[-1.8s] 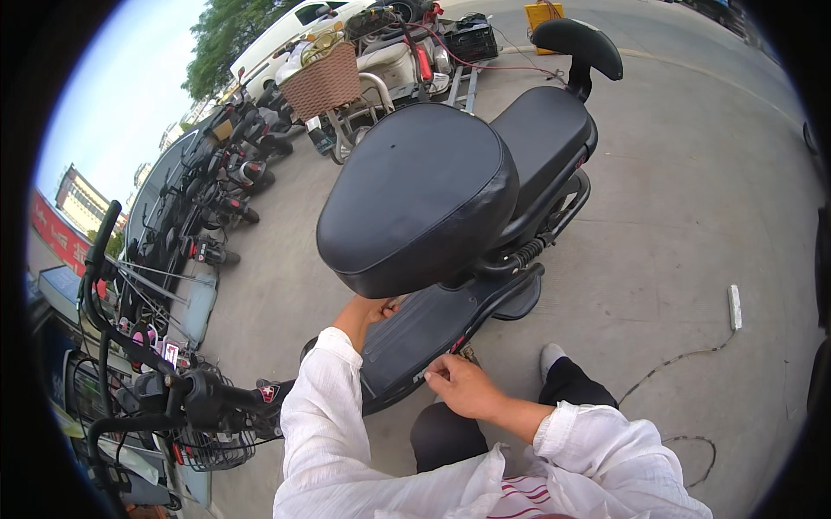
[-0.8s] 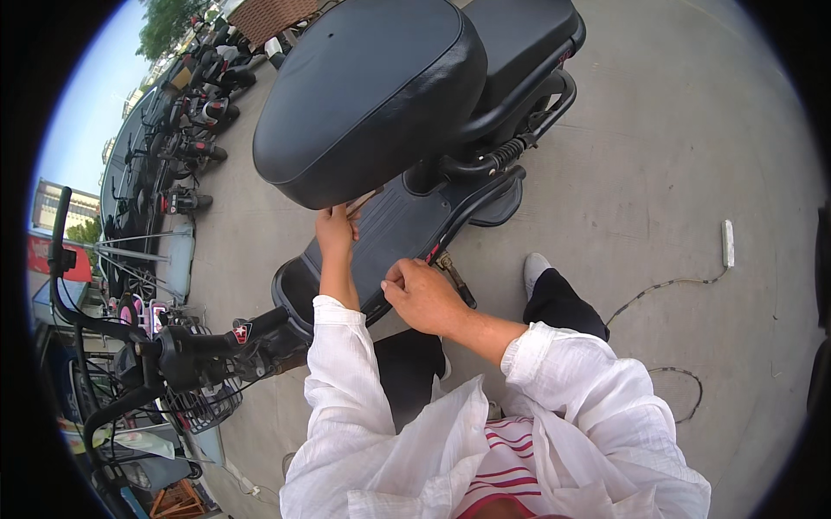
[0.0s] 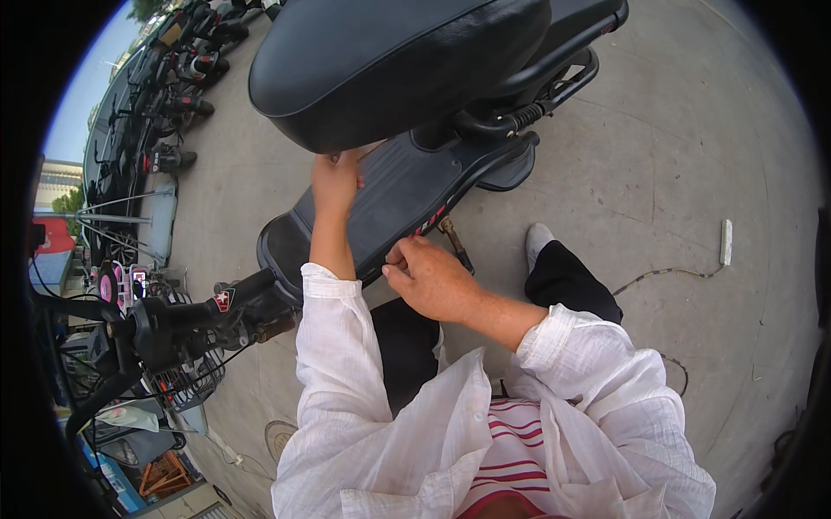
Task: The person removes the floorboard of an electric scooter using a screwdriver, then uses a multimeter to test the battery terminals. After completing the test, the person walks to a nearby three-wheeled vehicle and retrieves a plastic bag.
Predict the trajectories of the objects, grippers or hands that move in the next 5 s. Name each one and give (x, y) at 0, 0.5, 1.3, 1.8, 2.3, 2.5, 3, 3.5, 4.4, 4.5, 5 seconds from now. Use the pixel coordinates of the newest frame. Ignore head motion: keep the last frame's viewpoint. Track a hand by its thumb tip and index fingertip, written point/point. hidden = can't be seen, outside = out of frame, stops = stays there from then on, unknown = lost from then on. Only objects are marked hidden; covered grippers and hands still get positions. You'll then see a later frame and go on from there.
right hand: (389, 272)/(399, 262) (388, 276)/(399, 264) (386, 286)/(397, 272) (386, 288)/(397, 275) (387, 290)/(397, 276) (388, 292)/(399, 278) (393, 298)/(403, 278) (395, 302)/(405, 279) (399, 304)/(406, 282) stops

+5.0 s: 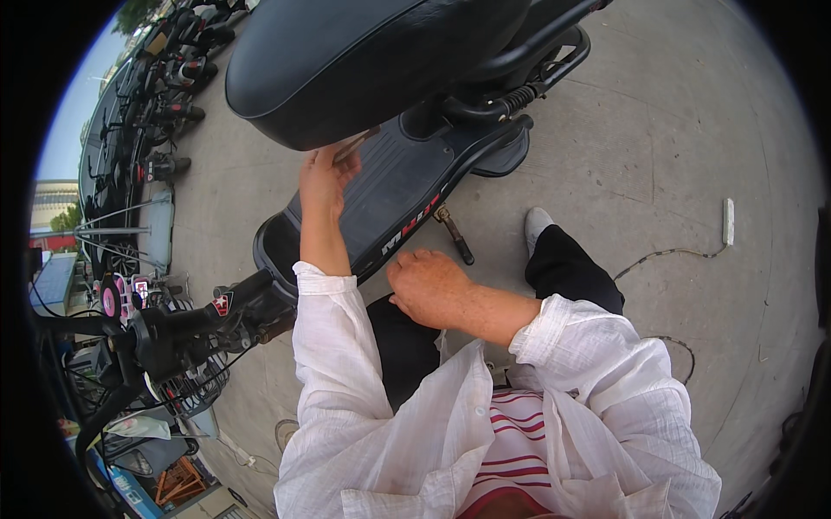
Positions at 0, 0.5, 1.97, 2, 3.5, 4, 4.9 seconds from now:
brown-handled screwdriver: (356, 145) (359, 143) (371, 231) (362, 227) (435, 238) (431, 247) (457, 214)
left hand: (328, 136)/(342, 141) (328, 140)/(351, 147) (315, 253)/(344, 244) (314, 253)/(343, 245) (383, 234)/(376, 197) (383, 233)/(389, 203) (391, 228)/(384, 194)
right hand: (400, 299)/(402, 279) (399, 303)/(402, 282) (519, 130)/(505, 136) (517, 140)/(504, 147) (441, 252)/(456, 251) (443, 259)/(435, 252) (458, 223)/(472, 222)

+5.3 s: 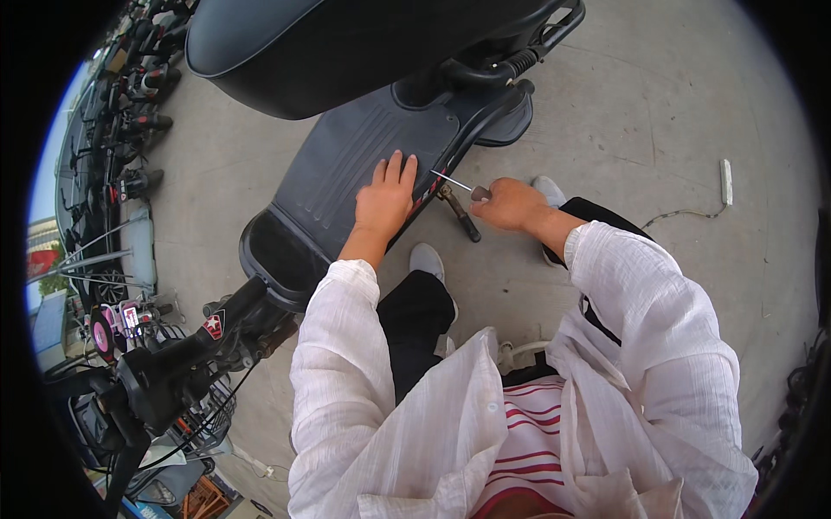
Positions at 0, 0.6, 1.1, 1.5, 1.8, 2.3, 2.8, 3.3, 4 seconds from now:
brown-handled screwdriver: (475, 192) (465, 134) (456, 131) (483, 134) (521, 204) (755, 296) (671, 252) (635, 293) hidden
black scooter floorboard panel: (366, 158) (366, 158) (364, 177) (370, 194) (375, 245) (641, 194) (653, 176) (619, 218) (624, 224)
left hand: (405, 194)/(410, 157) (402, 194)/(406, 158) (398, 206)/(370, 179) (330, 274)/(339, 271) (296, 302)/(311, 293) (322, 296)/(339, 278) (351, 272)/(363, 260) (378, 243)/(391, 234) (452, 245)/(457, 232)
right hand: (480, 204)/(495, 205) (441, 130)/(440, 138) (430, 122)/(434, 120) (455, 132)/(454, 130) (486, 204)/(484, 198) (754, 268)/(752, 266) (678, 234)/(675, 236) (640, 277)/(638, 280) (635, 290)/(629, 293)

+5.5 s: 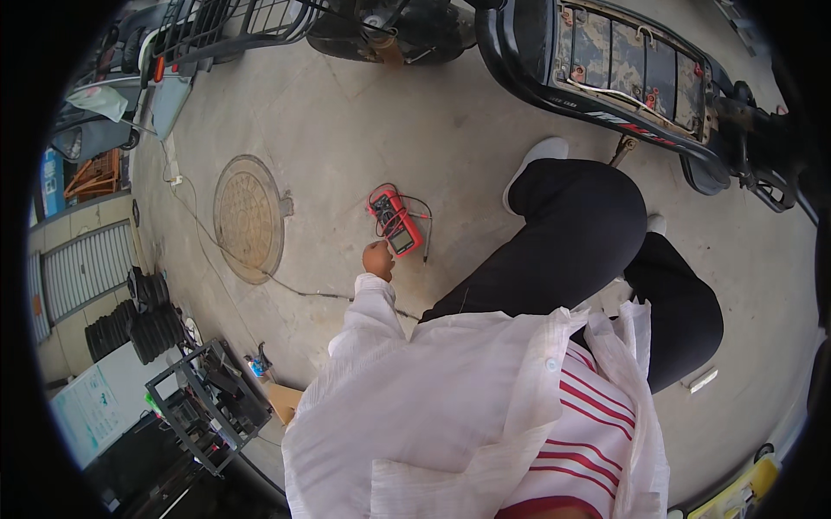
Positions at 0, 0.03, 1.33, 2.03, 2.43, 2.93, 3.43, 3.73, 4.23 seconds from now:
red digital multimeter: (395, 221) (395, 221) (378, 179) (765, 233) (764, 197) (698, 116) (702, 86) (654, 57) (645, 58)
red and black test probes with leads: (408, 214) (408, 214) (416, 189) (743, 268) (736, 246) (700, 168) (687, 140) (693, 151) (705, 134)
left hand: (385, 241)/(384, 242) (389, 243)/(387, 246) (372, 181)/(350, 151) unknown
right hand: (631, 350)/(625, 348) (633, 351)/(626, 349) (700, 153)/(691, 140) (744, 204)/(716, 135) (744, 211)/(719, 176) (710, 170)/(697, 161) (669, 154)/(664, 134) (672, 163)/(662, 145) (707, 156)/(702, 155)

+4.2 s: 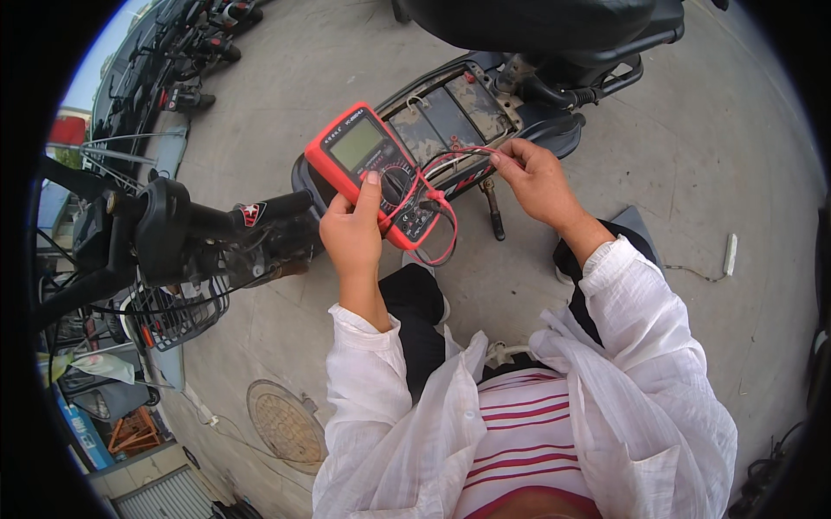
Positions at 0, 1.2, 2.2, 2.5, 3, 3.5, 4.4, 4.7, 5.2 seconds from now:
red digital multimeter: (375, 176) (448, 194) (454, 203) (457, 207) (443, 207) (444, 277) (459, 258) (452, 254) (452, 254)
red and black test probes with leads: (475, 152) (492, 268) (495, 270) (501, 274) (497, 210) (641, 157) (568, 163) (520, 241) (521, 203)
left hand: (366, 175)/(370, 180) (433, 190)/(446, 183) (462, 221)/(448, 221) (464, 223)/(452, 218) (425, 198)/(427, 185) (444, 270)/(435, 260) (456, 248)/(451, 254) (490, 184)/(513, 193) (549, 238)/(558, 233)
right hand: (490, 165)/(493, 164) (465, 206)/(457, 204) (476, 226)/(472, 215) (481, 227)/(476, 219) (491, 217)/(480, 209) (647, 117)/(640, 114) (565, 146)/(553, 161) (507, 247)/(502, 229) (494, 200)/(494, 179)

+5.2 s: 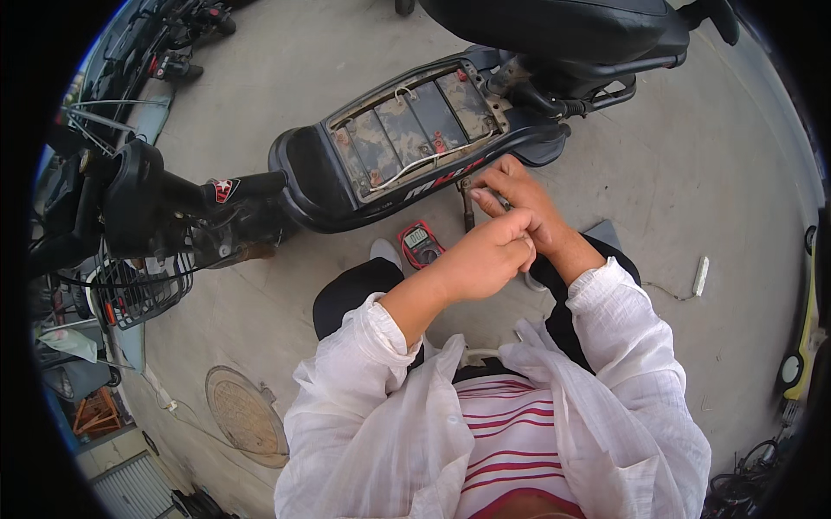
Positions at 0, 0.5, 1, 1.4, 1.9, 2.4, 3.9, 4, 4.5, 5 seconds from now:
red and black test probes with leads: (504, 204) (504, 127) (505, 108) (506, 108) (502, 102) (485, 89) (487, 86) (488, 86) (479, 91) (483, 92)
left hand: (530, 242)/(539, 237) (540, 300)/(531, 283) (539, 270)/(526, 257) (541, 273)/(528, 257) (543, 272)/(530, 257) (546, 257)/(528, 244) stops
right hand: (476, 198)/(478, 177) (484, 122)/(485, 117) (493, 106)/(492, 104) (493, 107)/(491, 103) (490, 101)/(489, 94) (475, 88)/(471, 79) (481, 87)/(475, 80) (481, 87)/(476, 81) (472, 91)/(467, 82) unknown

